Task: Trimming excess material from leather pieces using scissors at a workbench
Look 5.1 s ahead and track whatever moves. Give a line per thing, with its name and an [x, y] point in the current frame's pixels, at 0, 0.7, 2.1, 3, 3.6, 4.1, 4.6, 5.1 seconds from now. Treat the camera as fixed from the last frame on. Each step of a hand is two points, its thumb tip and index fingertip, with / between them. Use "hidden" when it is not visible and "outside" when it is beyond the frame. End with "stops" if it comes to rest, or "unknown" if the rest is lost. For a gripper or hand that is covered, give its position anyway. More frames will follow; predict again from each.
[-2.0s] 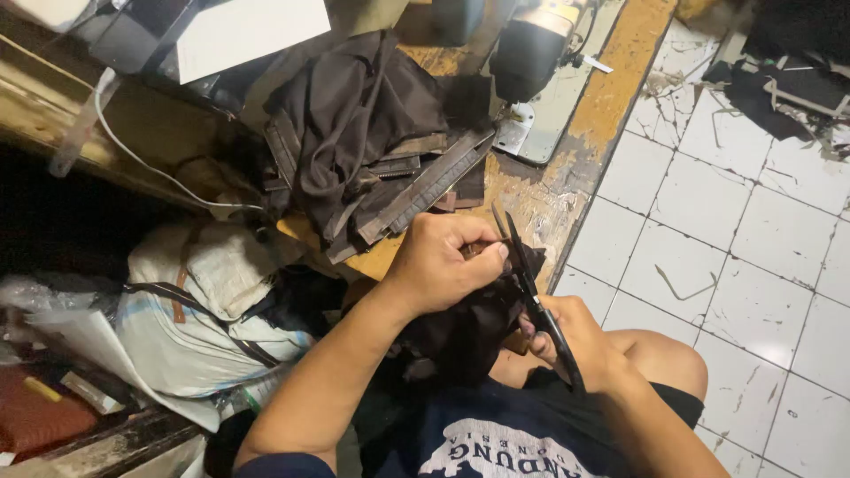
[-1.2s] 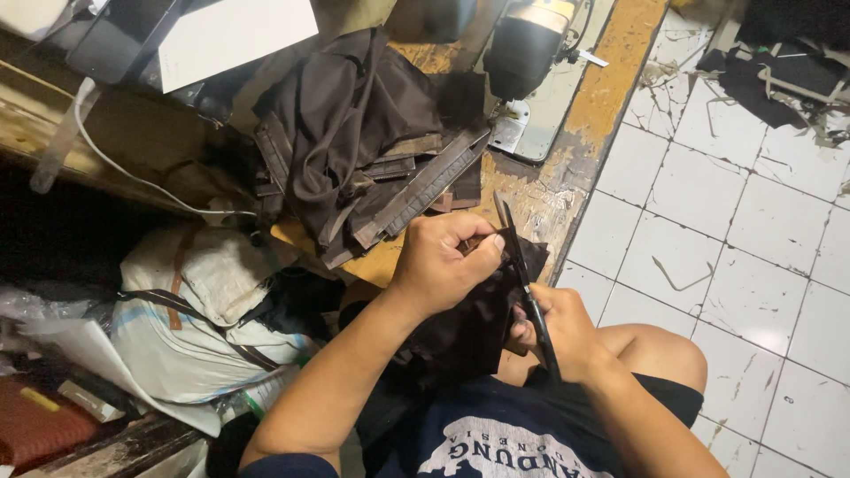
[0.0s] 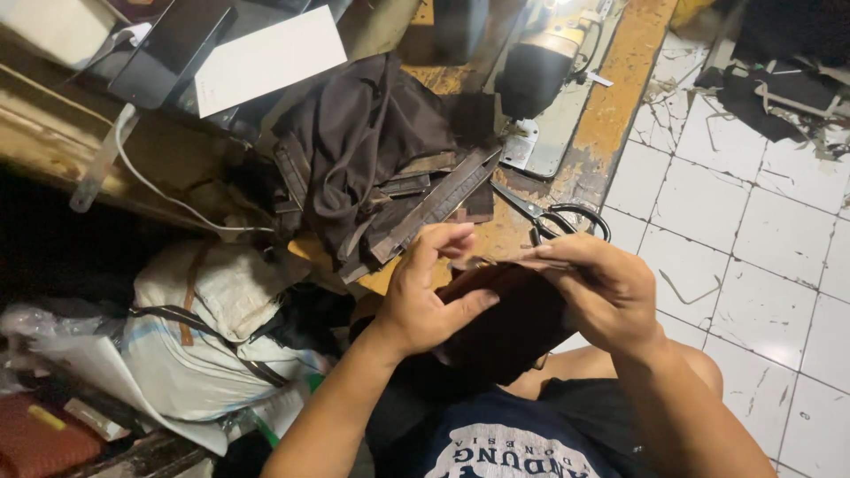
black-handled scissors: [546, 216] [546, 216] [546, 216] [546, 216] [545, 222] [581, 308] [573, 330] [567, 326]
brown pouch piece with orange zipper: [505, 316] [553, 312] [504, 315] [547, 345] [491, 329] [515, 327] [508, 345] [502, 344]
left hand: [497, 294]/[467, 226] [445, 337]/[463, 278] [438, 253]/[434, 180] [549, 300]/[549, 281] [485, 270]/[483, 260] [537, 280]/[537, 280] [547, 287]/[537, 296] [540, 284]/[530, 293]
right hand: [539, 272]/[534, 257] [694, 369]/[673, 319] [545, 247]/[545, 245] [557, 273]/[556, 269] [573, 255]/[578, 237] [575, 350]/[546, 296] [587, 381]/[539, 327] [578, 378]/[551, 347]

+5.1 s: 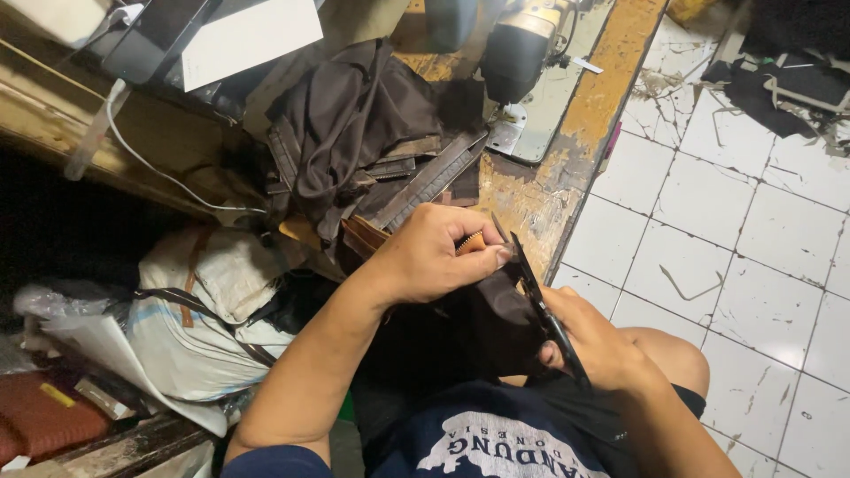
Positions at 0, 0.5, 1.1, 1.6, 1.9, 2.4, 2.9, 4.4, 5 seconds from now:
black-handled scissors: [539, 301] [539, 302] [536, 302] [534, 299] [532, 295] [531, 291] [560, 227] [545, 220] [545, 220]
brown pouch piece with orange zipper: [467, 312] [468, 309] [471, 308] [472, 304] [471, 306] [469, 307] [457, 291] [425, 299] [258, 367]
left hand: [505, 254]/[497, 263] [500, 253]/[492, 263] [502, 254]/[493, 264] [497, 252]/[490, 253] [496, 252]/[486, 252] [494, 251]/[487, 249] [442, 240]/[457, 241] [378, 375]/[395, 316] [215, 391]/[217, 359]
right hand: [542, 346]/[524, 322] [542, 345]/[531, 336] [541, 341]/[516, 325] [535, 341]/[519, 334] [529, 338]/[519, 331] [518, 339]/[514, 324] [533, 246]/[543, 257] [486, 300]/[489, 288] [423, 316]/[425, 295]

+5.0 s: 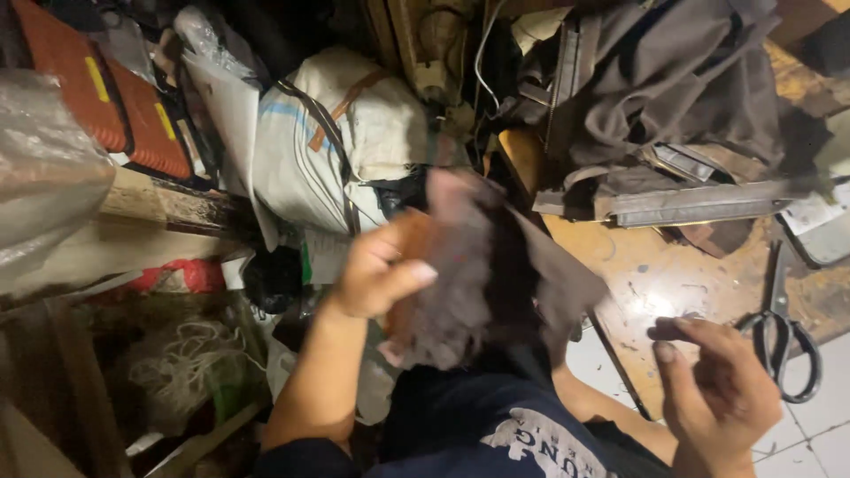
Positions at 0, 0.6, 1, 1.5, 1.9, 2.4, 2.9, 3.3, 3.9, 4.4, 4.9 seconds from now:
black-handled scissors: [774, 316] [774, 316] [774, 316] [774, 316] [774, 316] [774, 316] [774, 316] [774, 316] [774, 316] [774, 316] [762, 302]
brown pouch piece with orange zipper: [478, 276] [349, 126] stops
brown pouch piece with dark zipper: [644, 77] [644, 77] [644, 77] [644, 77] [672, 64] [685, 126] [777, 240] [843, 374] outside outside [842, 421]
left hand: [428, 269]/[437, 236] [357, 156]/[361, 162] [367, 168]/[332, 165] [429, 166]/[417, 144] [589, 85]/[559, 70] [636, 141]/[643, 112] [700, 314]/[708, 302] [711, 353]/[732, 305] outside outside outside
right hand: [663, 344]/[684, 327] [702, 331]/[724, 325] [684, 335]/[705, 330] [679, 332]/[698, 326] [672, 344]/[705, 333] [711, 365]/[738, 354] outside outside outside outside [777, 352]/[802, 350]

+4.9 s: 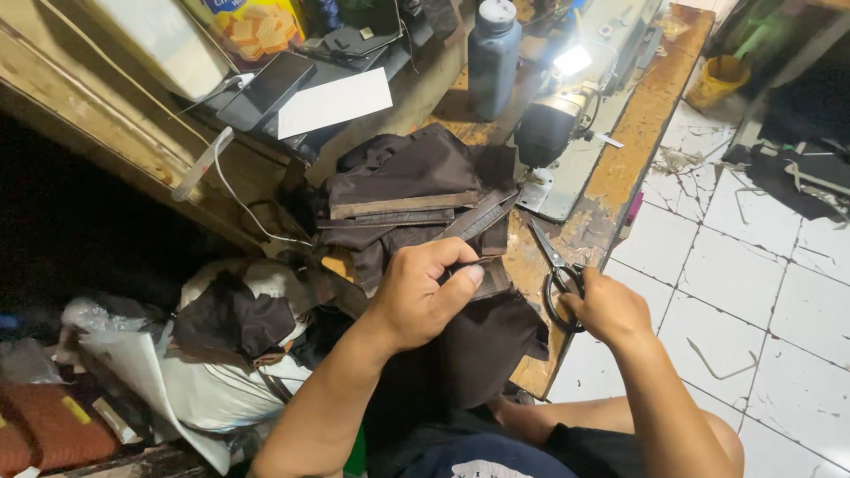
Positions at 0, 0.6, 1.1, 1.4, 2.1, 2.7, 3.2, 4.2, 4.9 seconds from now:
black-handled scissors: [559, 270] [588, 301] [573, 345] [577, 346] [571, 344] [571, 338] [568, 335] [559, 264] [561, 246]
brown pouch piece with dark zipper: [478, 332] [481, 322] [506, 339] [509, 342] [501, 344] [500, 348] [503, 348] [505, 314] [486, 362]
left hand: [477, 270]/[477, 275] [502, 264]/[503, 267] [538, 284]/[536, 293] [542, 287]/[538, 294] [535, 286]/[532, 292] [536, 283]/[538, 283] [540, 280]/[538, 285] [414, 325]/[429, 319] [441, 378]/[464, 367]
right hand: [568, 299]/[587, 287] [567, 321]/[566, 313] [578, 381]/[533, 337] [584, 384]/[553, 361] [571, 379]/[572, 376] [568, 374]/[567, 381] [545, 366]/[562, 376] [563, 291]/[580, 274] [464, 332]/[477, 328]

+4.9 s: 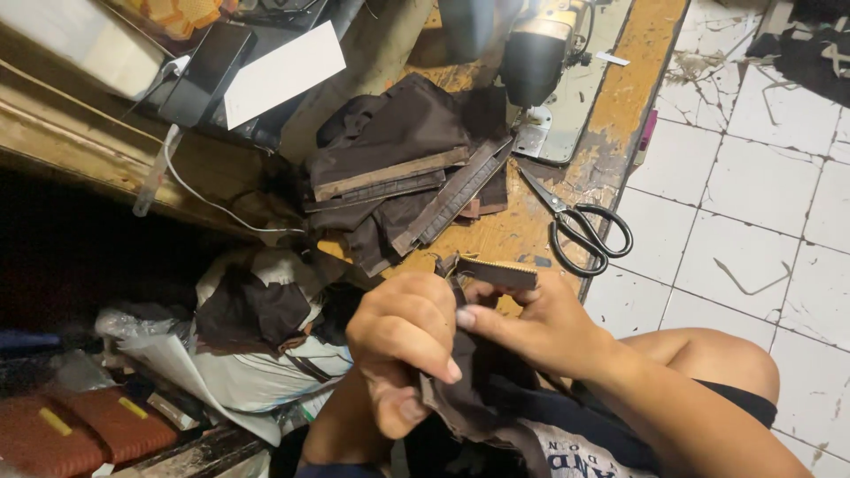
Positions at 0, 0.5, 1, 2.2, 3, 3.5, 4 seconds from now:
black-handled scissors: [564, 215] [564, 215] [564, 215] [570, 219] [604, 346] [594, 343] [578, 330]
brown pouch piece with dark zipper: [478, 365] [531, 319] [559, 346] [504, 337] [523, 356] [517, 356] [513, 345]
left hand: [424, 398]/[455, 373] [486, 342]/[475, 227] [533, 285]/[541, 269] [487, 270]/[484, 264] [552, 290]/[544, 285] [546, 287]/[536, 286] [535, 276]/[529, 276]
right hand: [461, 317]/[475, 309] [541, 278]/[550, 278] [575, 277]/[584, 274] [589, 249]/[604, 240] [607, 394]/[550, 295] [597, 397]/[539, 300] [591, 385]/[538, 306]

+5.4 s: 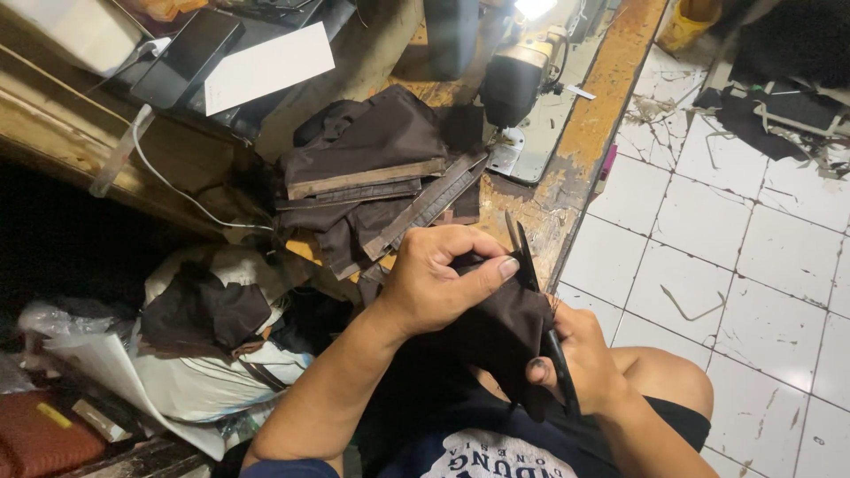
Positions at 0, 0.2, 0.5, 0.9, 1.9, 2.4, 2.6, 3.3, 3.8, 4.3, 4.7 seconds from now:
black-handled scissors: [545, 316] [547, 315] [549, 310] [562, 293] [543, 241] [543, 241] [543, 241] [543, 241] [541, 243] [558, 327] [546, 305]
brown pouch piece with dark zipper: [489, 329] [491, 328] [490, 324] [471, 321] [370, 364] [447, 308] [478, 329] [482, 359] [457, 346] [456, 320] [474, 331]
left hand: [510, 263]/[503, 263] [512, 262]/[506, 261] [511, 262]/[505, 261] [480, 269]/[479, 264] [209, 364]/[280, 342] [397, 297]/[395, 247] [487, 309]/[489, 251] [509, 306]/[507, 305] [463, 282]/[461, 290] [460, 263]/[452, 273] [478, 275]/[463, 288]
right hand: [538, 367]/[514, 317] [535, 363]/[517, 319] [543, 354]/[517, 308] [542, 332]/[538, 298] [449, 277]/[452, 268] [503, 286]/[516, 282] [499, 299]/[513, 294] [542, 271]/[556, 250] [547, 273]/[566, 253] [555, 371]/[547, 335] [538, 345]/[573, 306]

